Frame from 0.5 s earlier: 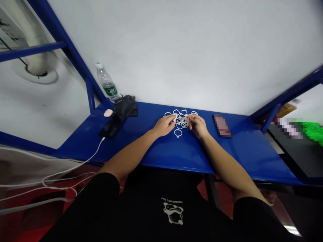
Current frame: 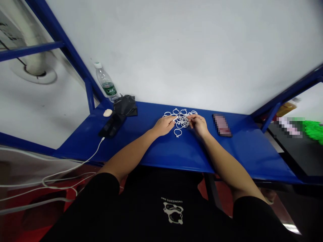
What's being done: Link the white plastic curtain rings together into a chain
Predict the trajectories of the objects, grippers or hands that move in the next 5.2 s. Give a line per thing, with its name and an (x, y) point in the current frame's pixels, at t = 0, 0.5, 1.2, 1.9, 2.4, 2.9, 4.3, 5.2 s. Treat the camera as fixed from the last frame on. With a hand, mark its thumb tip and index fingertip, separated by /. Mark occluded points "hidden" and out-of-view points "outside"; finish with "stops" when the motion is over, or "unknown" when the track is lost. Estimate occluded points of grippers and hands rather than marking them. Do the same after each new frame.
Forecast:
left hand: (173, 121)/(178, 117) (174, 121)/(181, 119) (179, 138)/(177, 117) (179, 134)/(180, 119) (179, 133)/(179, 119) (179, 134)/(180, 119) (179, 124)/(180, 119) (179, 122)/(180, 123)
right hand: (192, 120)/(189, 119) (187, 122)/(184, 116) (183, 120)/(186, 113) unknown

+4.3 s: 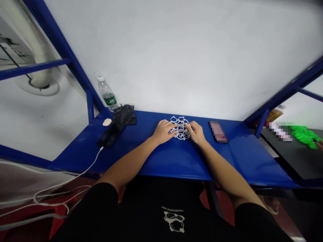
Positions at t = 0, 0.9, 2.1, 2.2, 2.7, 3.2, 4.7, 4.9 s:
white plastic curtain ring: hidden hidden (177, 136) (174, 139) (171, 141) (167, 151) stops
white plastic curtain ring: hidden hidden hidden hidden hidden (180, 136) (175, 142) (173, 146)
left hand: (177, 131)/(178, 127) (177, 130)/(178, 130) (179, 132)/(178, 130) (178, 131)/(177, 131) (175, 138)/(174, 139) (176, 136)/(174, 139) (177, 136)/(175, 137) (178, 144)/(175, 143)
right hand: (186, 125)/(183, 127) (180, 131)/(177, 133) (179, 131)/(178, 133) (179, 131)/(178, 132) (181, 132)/(178, 132) (180, 134)/(179, 134) (177, 135)/(176, 136) (183, 130)/(182, 131)

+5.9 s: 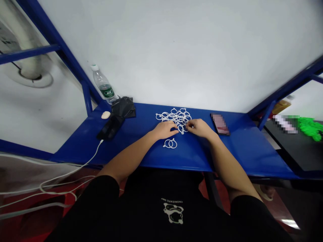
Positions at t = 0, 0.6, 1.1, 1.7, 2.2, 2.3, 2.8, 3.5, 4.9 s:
white plastic curtain ring: (181, 128) (179, 128) (175, 137) (181, 152) stops
white plastic curtain ring: hidden hidden hidden (179, 131) (178, 130) (178, 130) (179, 130) (178, 140) hidden
left hand: (177, 131)/(177, 130) (179, 125)/(178, 126) (176, 132)/(175, 134) (176, 129)/(176, 128) (177, 126)/(178, 126) (178, 125)/(178, 126) (175, 126)/(175, 128) (177, 128)/(177, 128) (180, 138)/(180, 137)
right hand: (188, 127)/(187, 128) (180, 125)/(180, 126) (184, 123)/(183, 124) (181, 130)/(180, 131) (181, 125)/(180, 126) (180, 126)/(179, 126) (179, 127)/(178, 127) (182, 128)/(180, 128) (192, 125)/(190, 123)

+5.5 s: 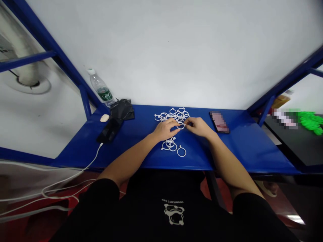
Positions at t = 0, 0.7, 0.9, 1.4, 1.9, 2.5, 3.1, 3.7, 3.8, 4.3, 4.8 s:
white plastic curtain ring: (181, 125) (176, 130) (175, 130) (173, 131) (175, 140) (175, 140) (175, 140) (175, 140) hidden hidden hidden
white plastic curtain ring: hidden hidden hidden hidden (188, 124) (181, 129) (179, 130) (176, 133) (174, 135) (182, 136) (182, 142)
left hand: (178, 129)/(180, 125) (178, 125)/(177, 128) (178, 124)/(176, 128) (176, 127)/(174, 130) (177, 132)/(178, 132) (177, 129)/(179, 126) (175, 128)/(175, 129) (175, 128)/(172, 131) (174, 124)/(172, 128) (180, 136)/(178, 138) (178, 129)/(177, 128)
right hand: (186, 126)/(184, 126) (177, 126)/(178, 126) (177, 125)/(179, 125) (176, 128)/(178, 126) (188, 124)/(187, 121) (182, 126)/(179, 124) (179, 127)/(176, 127) (176, 131)/(176, 130) (177, 131)/(175, 128) (189, 123)/(186, 121) (180, 125)/(178, 124)

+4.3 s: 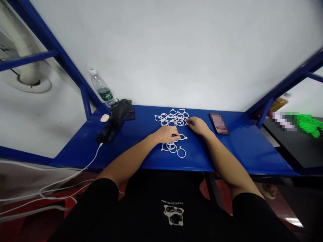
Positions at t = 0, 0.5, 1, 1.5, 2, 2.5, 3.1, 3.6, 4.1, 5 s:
white plastic curtain ring: hidden (179, 127) (178, 132) (177, 135) (177, 135) (177, 135) (177, 135) hidden hidden hidden
left hand: (179, 137)/(178, 139) (178, 130)/(177, 128) (176, 130)/(173, 126) (169, 128)/(168, 125) (169, 121)/(169, 117) (176, 124)/(177, 125) (174, 128)/(173, 130) (173, 126)/(172, 126) (180, 139)/(179, 136) (176, 125)/(177, 126)
right hand: (189, 124)/(186, 122) (180, 126)/(178, 125) (177, 132)/(177, 132) (181, 126)/(179, 123) (183, 126)/(181, 127) (178, 125)/(178, 124) (183, 120)/(183, 122) (179, 126)/(176, 125) (181, 125)/(179, 125) (177, 127)/(178, 127)

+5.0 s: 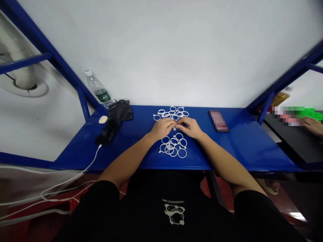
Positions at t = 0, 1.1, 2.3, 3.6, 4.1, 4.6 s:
white plastic curtain ring: (175, 127) (194, 148) stops
right hand: (176, 126)/(176, 126) (174, 128)/(174, 126) (177, 121)/(174, 117) (176, 124)/(174, 125) (185, 117)/(182, 116) (188, 118)/(187, 118)

